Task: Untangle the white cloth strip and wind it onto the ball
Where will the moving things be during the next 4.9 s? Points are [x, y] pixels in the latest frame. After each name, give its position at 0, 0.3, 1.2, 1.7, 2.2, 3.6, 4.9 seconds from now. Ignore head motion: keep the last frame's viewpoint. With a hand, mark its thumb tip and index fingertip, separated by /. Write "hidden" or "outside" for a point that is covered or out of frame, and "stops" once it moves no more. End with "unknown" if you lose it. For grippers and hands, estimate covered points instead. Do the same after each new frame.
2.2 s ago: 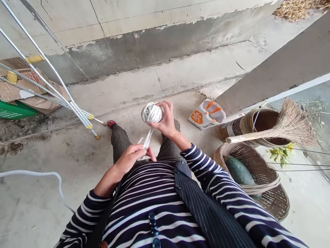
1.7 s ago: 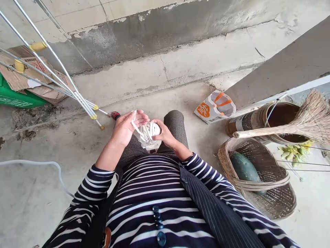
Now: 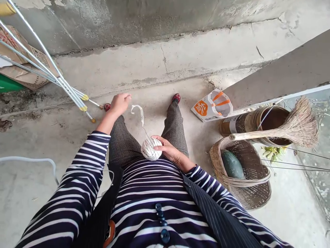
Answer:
ball of white cloth strip: [152, 148] [153, 150] [157, 134] [159, 127] [154, 143] [145, 127] [159, 94]
white cloth strip: [139, 112] [143, 120] [155, 142] [143, 144] [147, 125] hidden [144, 125]
left hand: [134, 104]/[135, 102] [148, 142]/[152, 133] [156, 148]/[156, 153] [148, 132]/[151, 136] [148, 121]/[150, 121] [139, 122]/[143, 122] [141, 123]/[141, 125]
right hand: [153, 150]/[151, 139] [156, 157]/[154, 141] unknown

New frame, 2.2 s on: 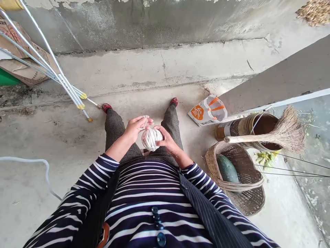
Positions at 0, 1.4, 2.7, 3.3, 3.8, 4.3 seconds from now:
ball of white cloth strip: [152, 138] [144, 125] [159, 94] stops
white cloth strip: [146, 121] hidden [143, 123] [140, 133] [146, 131] [153, 127]
left hand: [148, 117]/[149, 118] [139, 119]/[142, 120] [139, 122]/[140, 124] [139, 122]/[140, 123] [142, 125]/[143, 124] [153, 125]/[156, 125]
right hand: [155, 144]/[154, 130] [145, 133]/[148, 135] [141, 124]/[142, 128] [138, 138]/[138, 142] [147, 138]/[143, 140] [153, 134]/[145, 128]

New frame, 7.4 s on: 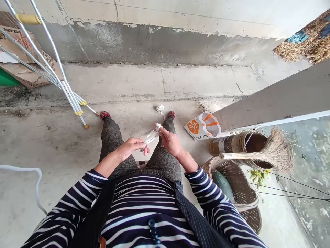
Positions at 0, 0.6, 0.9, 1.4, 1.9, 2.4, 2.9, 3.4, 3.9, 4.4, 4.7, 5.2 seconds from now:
white cloth strip: [154, 133] [148, 138] [150, 139] [153, 132] [150, 135] [148, 139] [148, 135] [150, 133] [147, 137] [152, 137] [154, 135] [161, 129]
left hand: [148, 144]/[147, 153] [147, 122]/[143, 129] [150, 137]/[147, 141] [151, 142]/[150, 148] [147, 136]/[145, 145] [144, 127]/[147, 126] [150, 138]/[149, 142] [144, 144]/[143, 154] [148, 125]/[143, 134] [150, 138]/[154, 132] [152, 141]/[152, 143] [156, 135]/[156, 139]
right hand: [159, 133]/[155, 124] [151, 154]/[144, 143] [148, 150]/[143, 138] [149, 151]/[149, 125] [156, 151]/[144, 137] [151, 165]/[140, 138] [151, 160]/[141, 131] [158, 147]/[147, 127] [155, 159]/[142, 142] [156, 162]/[144, 137] [158, 162]/[149, 128] [164, 156]/[156, 121]

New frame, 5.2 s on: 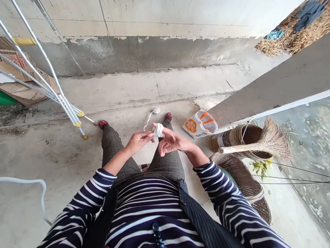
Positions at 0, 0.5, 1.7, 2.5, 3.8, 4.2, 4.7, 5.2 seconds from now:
white cloth strip: [158, 130] [167, 123] [154, 134] [155, 140] [152, 125] [153, 125] [153, 126] [155, 131]
left hand: [154, 137]/[154, 140] [153, 133]/[154, 138] [156, 147]/[157, 154] [144, 130]/[145, 126] [151, 144]/[152, 151] [152, 151]/[153, 158] [152, 150]/[153, 159] [150, 122]/[145, 133]
right hand: [164, 155]/[153, 123] [177, 143]/[162, 115] [162, 148]/[149, 128] [158, 144]/[147, 140] [153, 128]/[145, 118] [155, 127]/[147, 117] [154, 128]/[147, 118] [158, 138]/[155, 139]

